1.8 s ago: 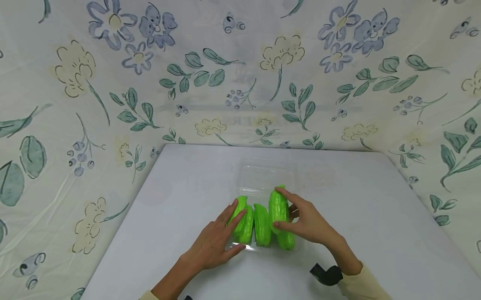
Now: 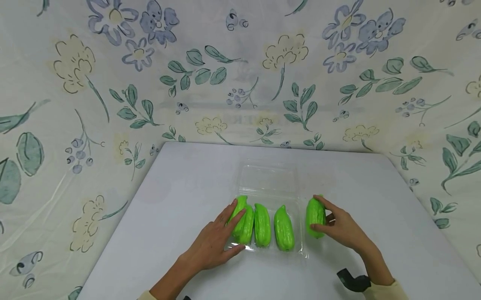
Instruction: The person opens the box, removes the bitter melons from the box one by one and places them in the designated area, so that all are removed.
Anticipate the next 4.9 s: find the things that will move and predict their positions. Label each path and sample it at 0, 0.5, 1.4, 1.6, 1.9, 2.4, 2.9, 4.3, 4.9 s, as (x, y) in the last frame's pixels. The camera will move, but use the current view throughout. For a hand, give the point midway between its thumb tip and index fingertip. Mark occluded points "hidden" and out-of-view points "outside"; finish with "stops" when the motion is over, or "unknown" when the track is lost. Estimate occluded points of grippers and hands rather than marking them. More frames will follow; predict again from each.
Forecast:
right hand: (307, 211) (309, 216) (306, 219) (307, 217) (308, 214) (307, 207) (293, 203) (255, 212) (236, 216)

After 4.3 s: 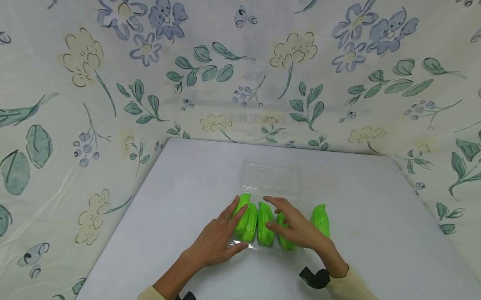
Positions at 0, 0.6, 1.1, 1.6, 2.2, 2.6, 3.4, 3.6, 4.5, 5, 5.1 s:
green bitter melon: (241, 213) (241, 213) (243, 213) (244, 213) (250, 209) (262, 203) (288, 201) (294, 201) (321, 209) (331, 213) (333, 213)
right hand: (259, 211) (240, 214) (234, 214) (231, 215) (240, 211) (254, 205) (281, 202) (287, 203) (313, 208) (323, 211) (324, 212)

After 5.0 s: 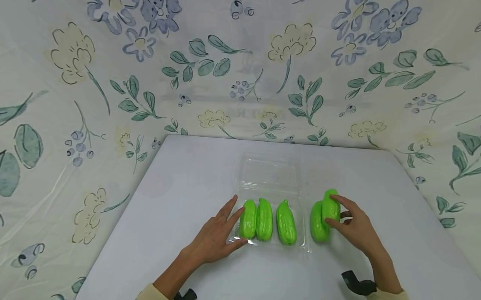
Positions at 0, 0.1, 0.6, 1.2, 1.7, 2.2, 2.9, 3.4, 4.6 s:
green bitter melon: (331, 209) (333, 209) (334, 214) (329, 217) stops
right hand: (322, 208) (324, 208) (325, 214) (321, 220) (324, 217) (327, 207) (314, 200) (298, 202) (276, 211)

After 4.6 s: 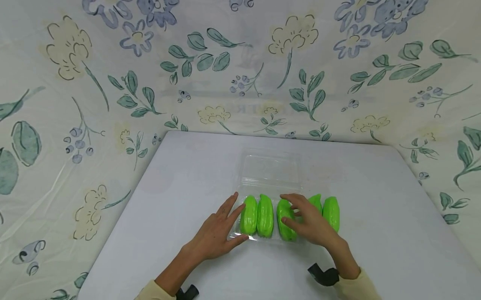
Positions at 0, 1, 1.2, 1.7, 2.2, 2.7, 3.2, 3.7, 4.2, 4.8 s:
green bitter melon: (286, 218) (279, 213) (281, 211) (295, 204) (313, 202) (332, 203) (346, 208) (348, 212) (349, 214) (346, 217)
right hand: (276, 208) (265, 213) (268, 210) (280, 202) (299, 200) (318, 200) (333, 203) (335, 207) (334, 207) (331, 209)

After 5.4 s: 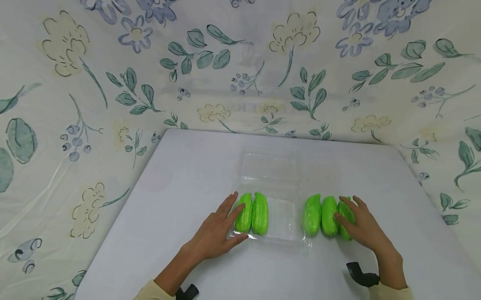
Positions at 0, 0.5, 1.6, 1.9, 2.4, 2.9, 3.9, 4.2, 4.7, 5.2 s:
green bitter melon: (260, 213) (260, 213) (260, 213) (260, 213) (260, 213) (260, 215) (266, 209) (275, 202) (296, 198) (317, 200)
right hand: (332, 208) (330, 198) (287, 188) (275, 191) (259, 199) (251, 206) (254, 203) (263, 197) (286, 192) (307, 193)

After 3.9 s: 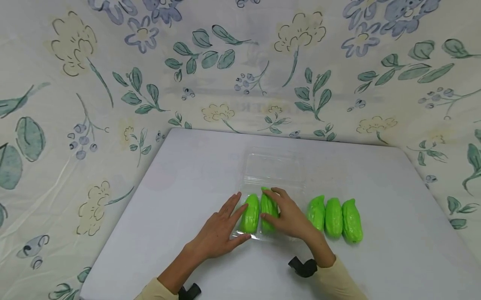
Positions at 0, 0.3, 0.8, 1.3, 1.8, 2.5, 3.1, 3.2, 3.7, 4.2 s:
green bitter melon: (269, 209) (279, 203) (300, 199) (322, 201) (340, 203) (366, 211) (372, 215) (373, 216) (371, 222) (371, 222)
right hand: (257, 203) (267, 197) (290, 193) (311, 194) (330, 196) (356, 202) (362, 205) stops

